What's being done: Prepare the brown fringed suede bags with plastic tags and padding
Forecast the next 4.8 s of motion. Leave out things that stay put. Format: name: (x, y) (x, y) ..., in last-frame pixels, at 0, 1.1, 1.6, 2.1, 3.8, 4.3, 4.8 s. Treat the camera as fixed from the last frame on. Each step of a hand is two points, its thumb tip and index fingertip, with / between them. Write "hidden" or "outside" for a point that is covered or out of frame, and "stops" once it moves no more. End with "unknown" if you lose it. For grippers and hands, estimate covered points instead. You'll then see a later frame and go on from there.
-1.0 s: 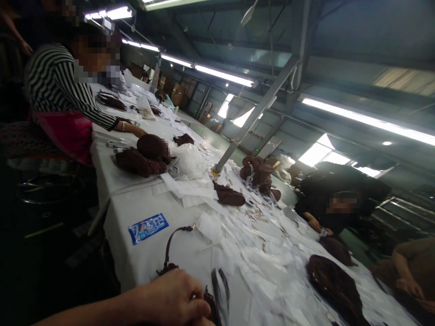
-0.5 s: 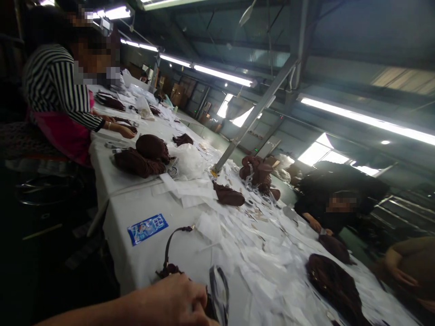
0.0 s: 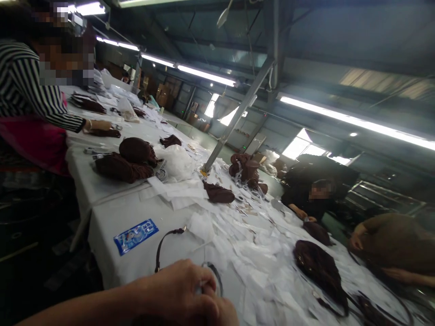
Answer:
plastic-wrapped bag strap: (211, 277) (252, 249) (217, 188) (218, 206) (206, 233) (234, 230) (228, 253)
left hand: (216, 298)/(213, 285) (285, 242)/(275, 233) (225, 169)/(222, 167) (236, 186)/(225, 181) (228, 210)/(217, 205) (250, 207)/(234, 198) (252, 248)/(244, 239)
right hand: (190, 306)/(191, 291) (254, 253)/(255, 242) (239, 288)/(239, 298) (262, 289)/(258, 264) unknown

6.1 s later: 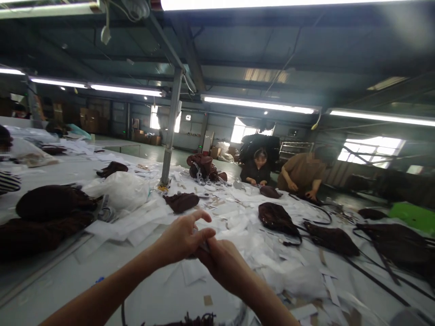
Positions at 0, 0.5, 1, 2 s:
plastic-wrapped bag strap: (201, 246) (202, 260) (200, 246) (192, 278)
left hand: (212, 232)/(208, 224) (220, 253)/(215, 244) (199, 215)/(193, 222) (191, 259)/(194, 271)
right hand: (200, 251)/(201, 251) (199, 271)/(201, 266) (203, 244)/(203, 248) (196, 276)/(200, 273)

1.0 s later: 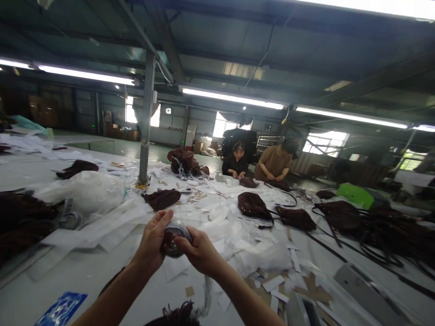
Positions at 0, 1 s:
plastic-wrapped bag strap: (175, 240) (169, 271)
left hand: (172, 208)/(168, 217) (166, 254)/(171, 265)
right hand: (178, 237)/(179, 241) (173, 269)/(178, 265)

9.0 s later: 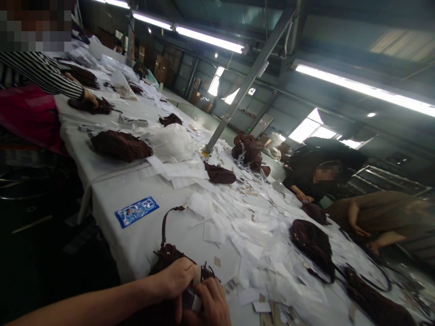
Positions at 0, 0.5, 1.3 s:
plastic-wrapped bag strap: (190, 302) (200, 304) (196, 308)
left hand: (204, 265)/(196, 288) (199, 305)/(198, 300) (197, 295)/(192, 300)
right hand: (182, 308)/(192, 292) (195, 301)/(214, 267) (202, 296)/(197, 309)

